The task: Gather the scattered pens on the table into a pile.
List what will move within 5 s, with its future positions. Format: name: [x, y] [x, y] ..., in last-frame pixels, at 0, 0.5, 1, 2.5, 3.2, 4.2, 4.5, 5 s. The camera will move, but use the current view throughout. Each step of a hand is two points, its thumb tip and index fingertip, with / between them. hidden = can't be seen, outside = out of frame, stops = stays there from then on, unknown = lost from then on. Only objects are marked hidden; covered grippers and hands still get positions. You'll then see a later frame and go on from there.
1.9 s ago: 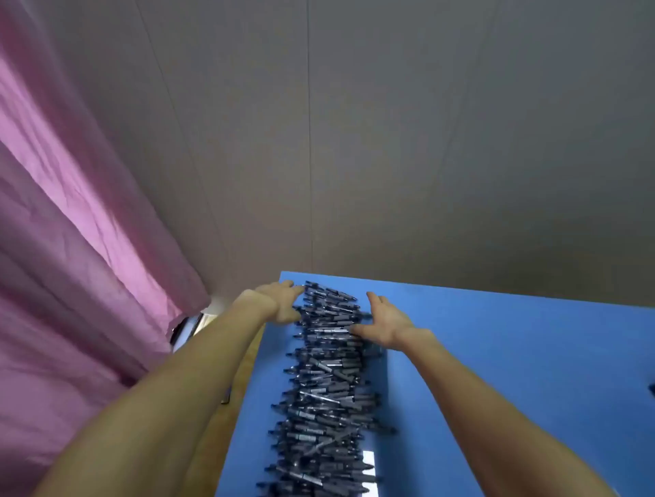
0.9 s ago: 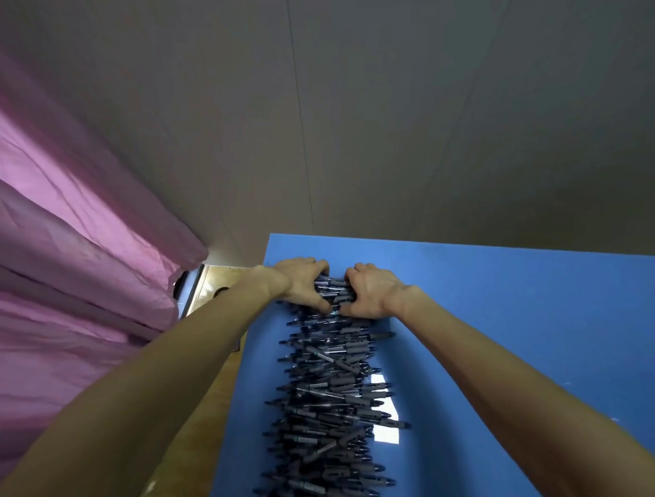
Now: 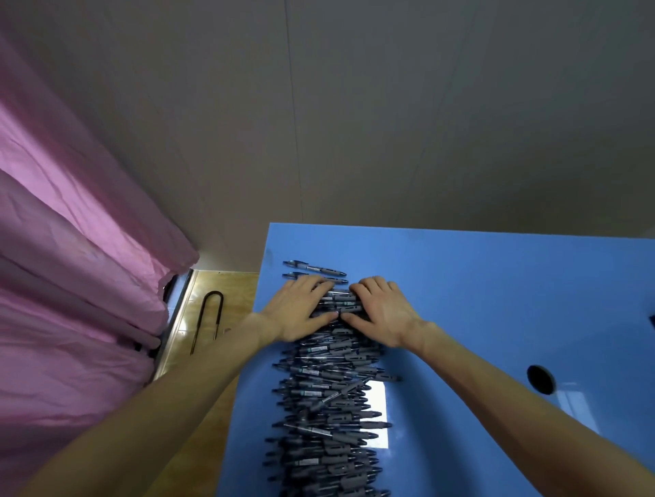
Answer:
pile of black pens: [331, 389] [327, 375] [330, 385] [332, 411] [332, 417] [330, 419] [331, 407] [333, 405]
left hand: [336, 311]/[331, 281] [322, 281]/[308, 255] [326, 299]/[321, 279] [348, 317]/[335, 317] [332, 350]/[333, 338] [312, 340]/[293, 311] [310, 323]/[289, 300] [319, 304]/[302, 284]
right hand: [344, 312]/[353, 292] [342, 286]/[350, 274] [335, 296]/[347, 282] [350, 306]/[362, 296] [352, 316]/[366, 310] [334, 332]/[346, 316] [348, 296]/[365, 285] [344, 303]/[354, 295]

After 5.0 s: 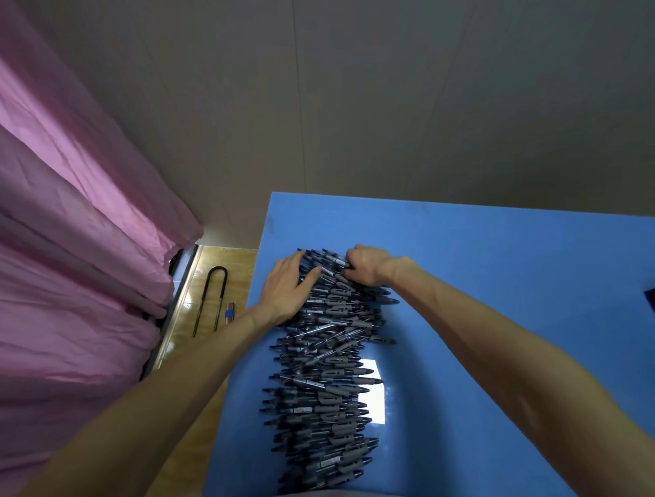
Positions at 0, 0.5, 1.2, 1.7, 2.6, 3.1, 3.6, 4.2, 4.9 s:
pile of black pens: [327, 364] [326, 365] [321, 377] [322, 381] [317, 378] [322, 359] [331, 339] [332, 325] [333, 325]
left hand: [317, 268]/[301, 249] [306, 277]/[291, 259] [283, 292]/[280, 272] [308, 324]/[289, 292] outside/[335, 386] [329, 466]/[334, 364] [330, 424]/[332, 330] [332, 402]/[332, 311] [340, 413]/[339, 317]
right hand: [342, 269]/[352, 263] [352, 264]/[354, 262] [342, 314]/[345, 312] [322, 354]/[326, 327] [340, 337]/[355, 302] [339, 335]/[352, 301] [344, 278]/[362, 257] [323, 268]/[341, 268] [321, 270]/[340, 266]

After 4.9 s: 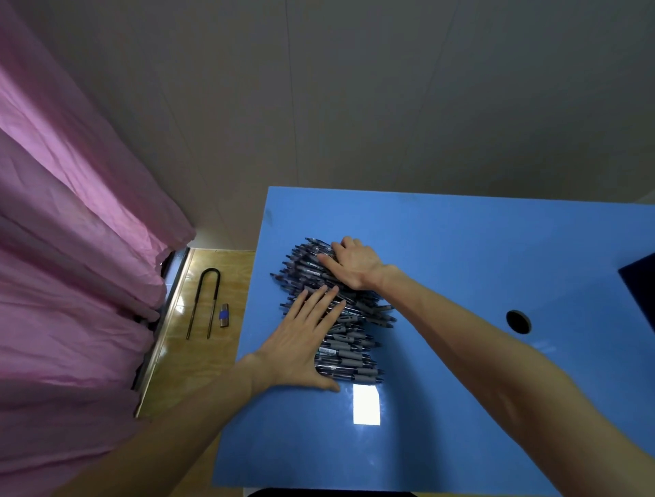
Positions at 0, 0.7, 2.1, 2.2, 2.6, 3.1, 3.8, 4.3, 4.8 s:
pile of black pens: [334, 307] [330, 316] stops
left hand: [345, 388]/[340, 299] [341, 406]/[343, 313] [314, 251]/[293, 236] [314, 250]/[294, 236] [315, 248]/[295, 235] [308, 241]/[297, 236] [307, 240]/[298, 238] [304, 237]/[298, 237] [307, 234]/[297, 233]
right hand: [321, 256]/[337, 255] [327, 254]/[343, 250] [331, 250]/[328, 236] [348, 247]/[344, 235] [366, 279]/[362, 261] [361, 265]/[355, 260] [377, 263]/[374, 257] [379, 277]/[378, 276] [354, 246]/[363, 242]

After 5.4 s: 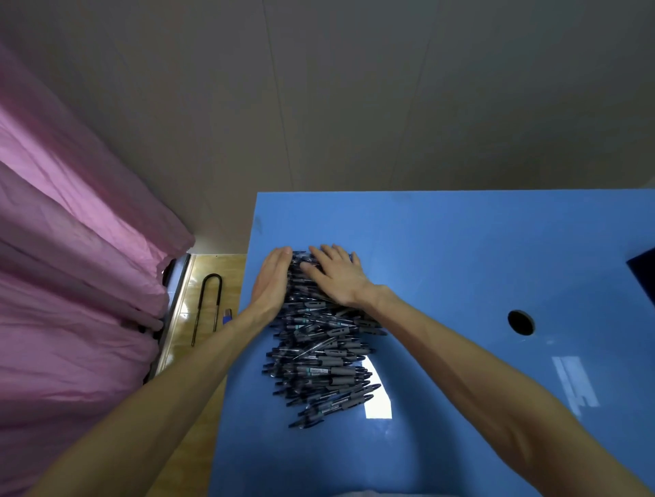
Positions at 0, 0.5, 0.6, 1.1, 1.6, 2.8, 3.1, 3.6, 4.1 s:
pile of black pens: [322, 333] [321, 331] [321, 330] [323, 331] [317, 333] [317, 338] [315, 333] [317, 322] [317, 318]
left hand: [285, 248]/[282, 246] [285, 296]/[274, 279] [292, 296]/[275, 278] [278, 310]/[263, 294] [282, 306]/[268, 292] [326, 433]/[286, 339] [327, 444]/[304, 342] [317, 398]/[310, 323] [317, 385]/[298, 317]
right hand: [305, 265]/[314, 246] [353, 319]/[356, 309] [353, 312]/[355, 307] [387, 316]/[392, 301] [358, 322]/[372, 306] [332, 434]/[358, 353] [333, 417]/[334, 361] [342, 395]/[343, 353] [341, 388]/[348, 367]

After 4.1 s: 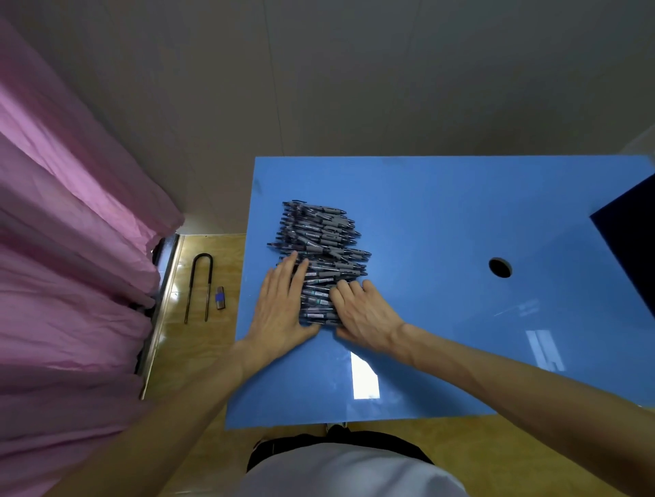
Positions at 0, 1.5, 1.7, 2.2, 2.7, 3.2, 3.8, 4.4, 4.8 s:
left hand: [322, 321]/[303, 261] [330, 314]/[283, 249] [335, 315]/[277, 248] [334, 315]/[281, 248] [333, 325]/[284, 251] [299, 239]/[265, 230] [330, 348]/[298, 271] [327, 329]/[302, 258] [328, 320]/[300, 253]
right hand: [343, 325]/[349, 305] [365, 262]/[369, 252] [348, 243]/[352, 231] [333, 257]/[333, 229] [366, 244]/[378, 228] [342, 297]/[376, 273] [341, 306]/[369, 263] [337, 321]/[355, 265] [340, 315]/[342, 292]

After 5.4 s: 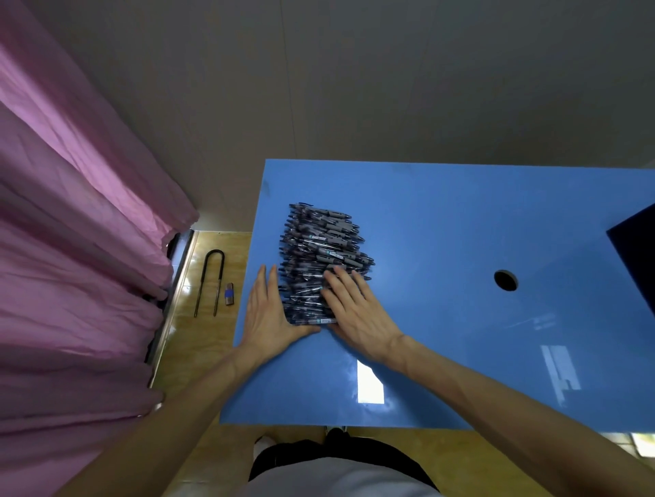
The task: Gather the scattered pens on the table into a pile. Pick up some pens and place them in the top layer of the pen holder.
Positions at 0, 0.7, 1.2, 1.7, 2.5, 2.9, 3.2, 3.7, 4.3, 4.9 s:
small bunch of black pens: hidden hidden hidden hidden hidden hidden [349, 322] [383, 314] [422, 312] [453, 320]
small bunch of black pens: hidden hidden hidden hidden hidden hidden hidden [321, 323] [323, 337] [342, 325]
left hand: [326, 324]/[271, 264] [318, 322]/[270, 270] [317, 344]/[273, 280] [311, 333]/[283, 299] [312, 333]/[290, 326] [297, 335]/[302, 337] [309, 308]/[309, 329] [316, 305]/[305, 330] [320, 319]/[289, 330] [335, 296]/[338, 305]
right hand: [331, 316]/[331, 285] [341, 299]/[335, 284] [353, 302]/[343, 293] [351, 316]/[358, 313] [361, 329]/[366, 326] [352, 326]/[355, 319] [356, 330]/[358, 321] [381, 329]/[393, 331] [409, 313]/[417, 321] [443, 315]/[441, 323]

